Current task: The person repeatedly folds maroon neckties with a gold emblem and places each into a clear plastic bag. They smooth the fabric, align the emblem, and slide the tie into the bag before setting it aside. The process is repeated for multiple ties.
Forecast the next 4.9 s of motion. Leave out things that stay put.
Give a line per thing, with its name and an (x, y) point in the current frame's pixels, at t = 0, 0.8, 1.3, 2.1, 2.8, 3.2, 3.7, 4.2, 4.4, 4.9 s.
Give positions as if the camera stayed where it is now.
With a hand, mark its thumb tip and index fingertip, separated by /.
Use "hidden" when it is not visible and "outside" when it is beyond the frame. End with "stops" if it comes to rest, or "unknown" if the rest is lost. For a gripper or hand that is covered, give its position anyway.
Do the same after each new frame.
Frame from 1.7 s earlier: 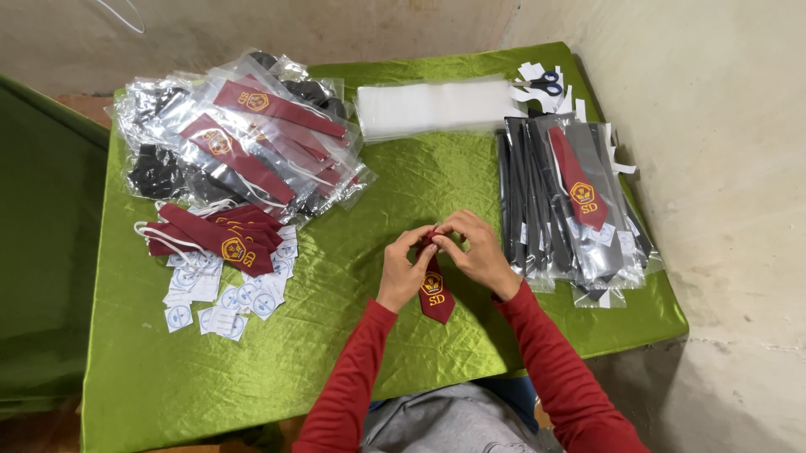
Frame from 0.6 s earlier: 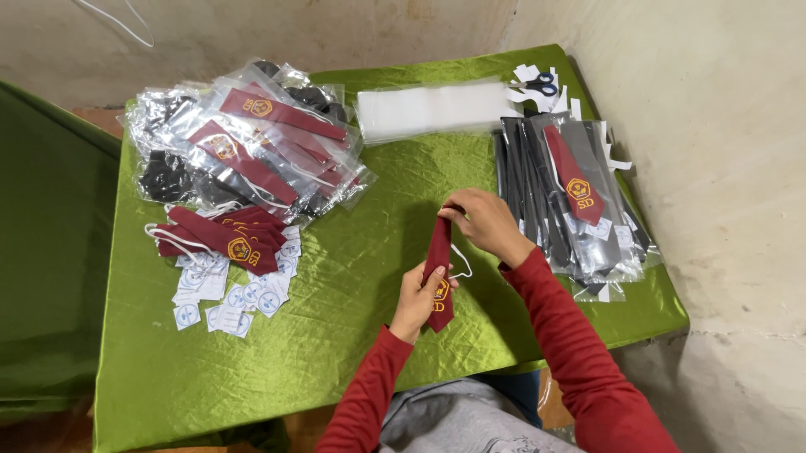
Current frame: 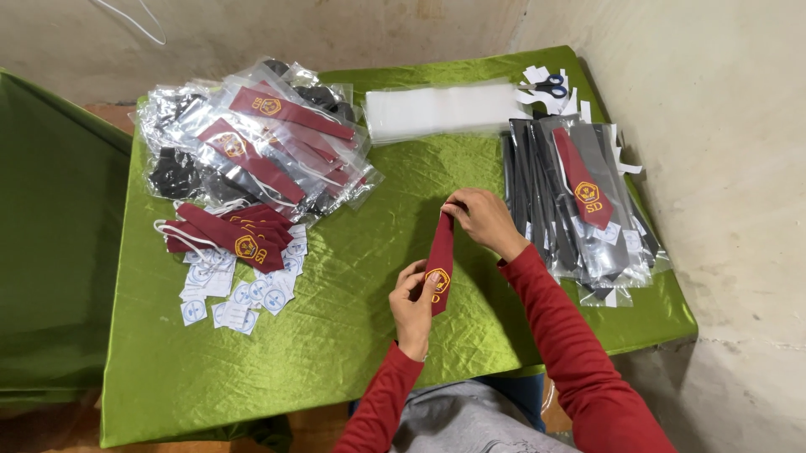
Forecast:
left hand: (438, 275)/(437, 275) (442, 287)/(427, 262) (436, 288)/(427, 265) (444, 268)/(419, 244) (442, 282)/(429, 252) (466, 322)/(458, 290) (439, 283)/(428, 260) (454, 290)/(447, 263) (457, 294)/(447, 266) (448, 281)/(443, 259)

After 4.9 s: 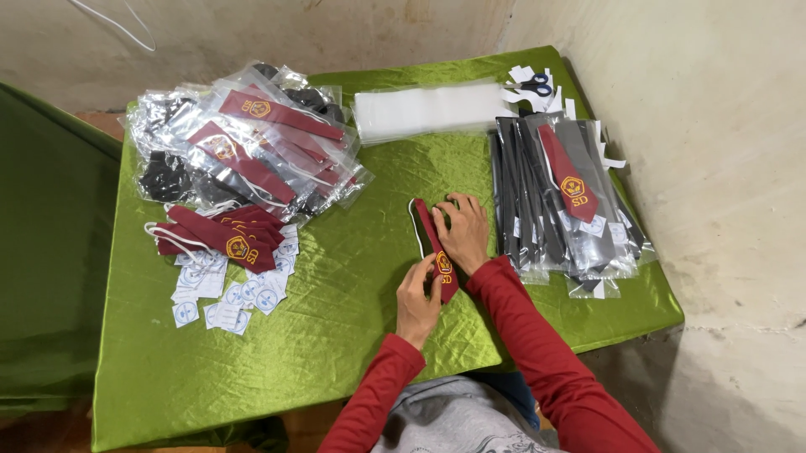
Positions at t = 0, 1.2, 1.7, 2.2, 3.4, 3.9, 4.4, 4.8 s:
left hand: (440, 277)/(435, 255) (424, 217)/(410, 196) (425, 227)/(419, 201) (430, 215)/(417, 192) (430, 233)/(423, 212) (436, 282)/(428, 263) (437, 284)/(431, 270) (428, 281)/(424, 267)
right hand: (435, 211)/(440, 208) (438, 211)/(436, 202) (449, 212)/(443, 204) (444, 215)/(429, 204) (432, 191)/(433, 200) (437, 197)/(439, 203) (439, 203)/(442, 208) (437, 206)/(439, 210)

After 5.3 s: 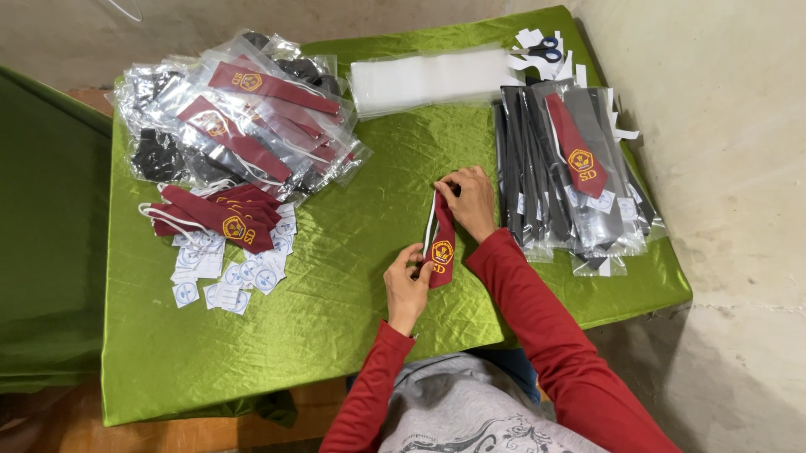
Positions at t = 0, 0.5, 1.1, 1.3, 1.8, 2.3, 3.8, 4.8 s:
clear plastic bag: hidden hidden hidden hidden hidden hidden (429, 94) (433, 140)
left hand: (430, 264)/(422, 246) (426, 262)/(417, 242) (452, 288)/(442, 255) (458, 309)/(440, 268) (458, 312)/(438, 269) (454, 315)/(438, 276) (408, 309)/(401, 290) (425, 178)/(406, 167)
right hand: (437, 183)/(441, 186) (439, 180)/(445, 185) (439, 180)/(445, 185) (438, 180)/(444, 185) (428, 267)/(419, 239) (436, 226)/(438, 196) (448, 72)/(443, 80) (453, 127)/(453, 120)

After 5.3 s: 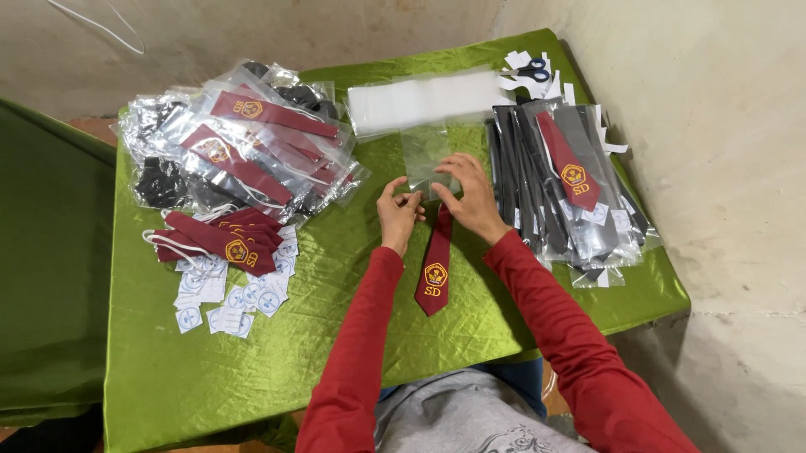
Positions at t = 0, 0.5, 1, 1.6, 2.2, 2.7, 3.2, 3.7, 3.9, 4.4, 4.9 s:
clear plastic bag: (427, 157) (423, 154) (432, 150) (427, 148) (424, 155) (439, 166) (428, 184) (429, 212) (427, 222) (433, 230) (432, 232)
left hand: (420, 195)/(406, 181) (422, 195)/(407, 179) (438, 201)/(407, 177) (442, 222)/(419, 194) (442, 220)/(410, 189) (439, 232)/(422, 211) (436, 314)/(430, 298) (434, 330)/(429, 321) (449, 345)/(436, 323) (424, 322)/(431, 309) (438, 309)/(440, 300)
right hand: (434, 185)/(436, 172) (448, 197)/(449, 185) (461, 177)/(464, 182) (453, 181)/(457, 187) (448, 198)/(453, 201) (450, 210)/(454, 211) (452, 243)/(454, 243) (449, 282)/(454, 280) (443, 291)/(447, 288) (449, 304)/(454, 301) (442, 315)/(442, 293)

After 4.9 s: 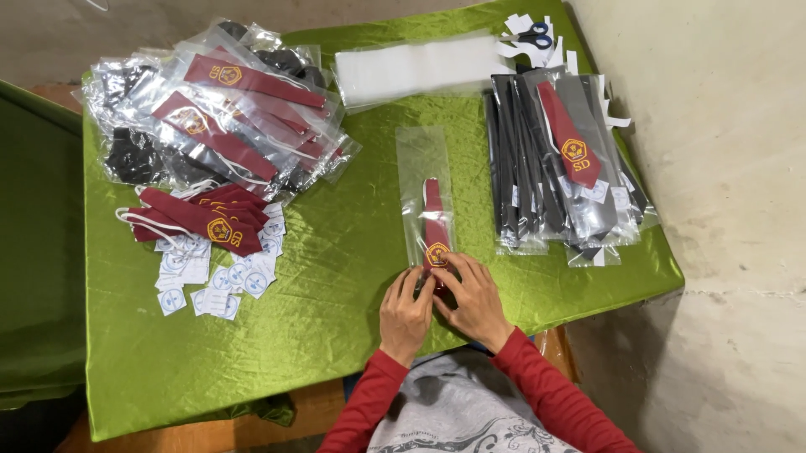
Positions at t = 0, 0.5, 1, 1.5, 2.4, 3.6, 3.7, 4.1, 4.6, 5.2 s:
maroon necktie with gold emblem: (436, 238) (435, 231) (436, 223) (438, 214) (428, 223) (421, 220) stops
clear plastic bag: (426, 209) (431, 211) (433, 210) (434, 210) (426, 224) (419, 225) stops
left hand: (431, 289)/(433, 279) (425, 290)/(432, 282) (428, 290)/(435, 283) (428, 292)/(434, 286) (405, 314)/(412, 298) (434, 310)/(430, 289) (432, 311)/(430, 287) (439, 315)/(435, 291) (449, 303)/(433, 276) (452, 312)/(437, 278)
right hand: (435, 294)/(435, 272) (437, 290)/(434, 272) (440, 283)/(438, 271) (440, 272)/(445, 274) (431, 316)/(436, 289) (419, 181)/(415, 155) (433, 167)/(426, 147) (438, 171)/(431, 150) (427, 197)/(422, 178) (427, 184)/(426, 157)

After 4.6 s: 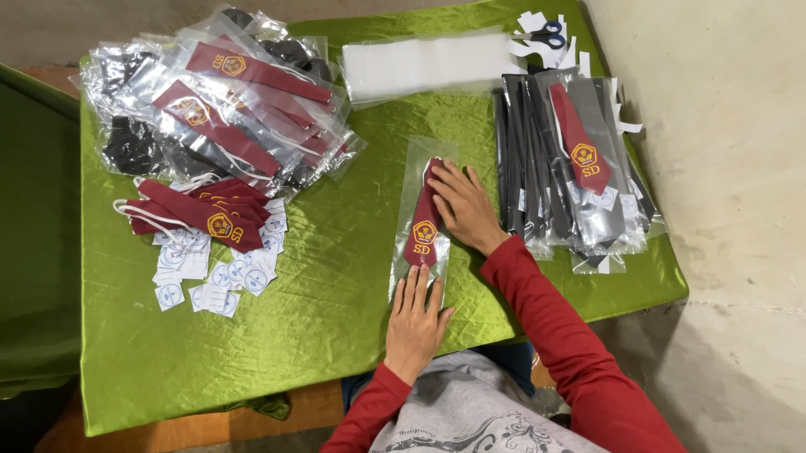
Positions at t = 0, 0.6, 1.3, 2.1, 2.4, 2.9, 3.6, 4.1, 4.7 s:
maroon necktie with gold emblem: (424, 219) (424, 219) (424, 218) (441, 224) (554, 150) (595, 153) (578, 154) (589, 154) (595, 156)
clear plastic bag: (423, 224) (423, 224) (424, 227) (444, 234) (558, 163) (596, 162) (582, 161) (592, 161) (597, 163)
left hand: (453, 307)/(438, 280) (456, 317)/(442, 282) (422, 269)/(398, 248) (452, 290)/(438, 272) (438, 288)/(427, 273) (432, 286)/(428, 273) (434, 287)/(430, 278) (433, 287)/(430, 278) (396, 290)/(396, 281)
right hand: (434, 198)/(430, 179) (435, 185)/(434, 157) (436, 256)/(438, 228) (457, 243)/(460, 208) (579, 176)/(578, 132) (629, 165)/(640, 130) (547, 180)/(554, 152) (578, 172)/(579, 145) (616, 167)/(627, 137)

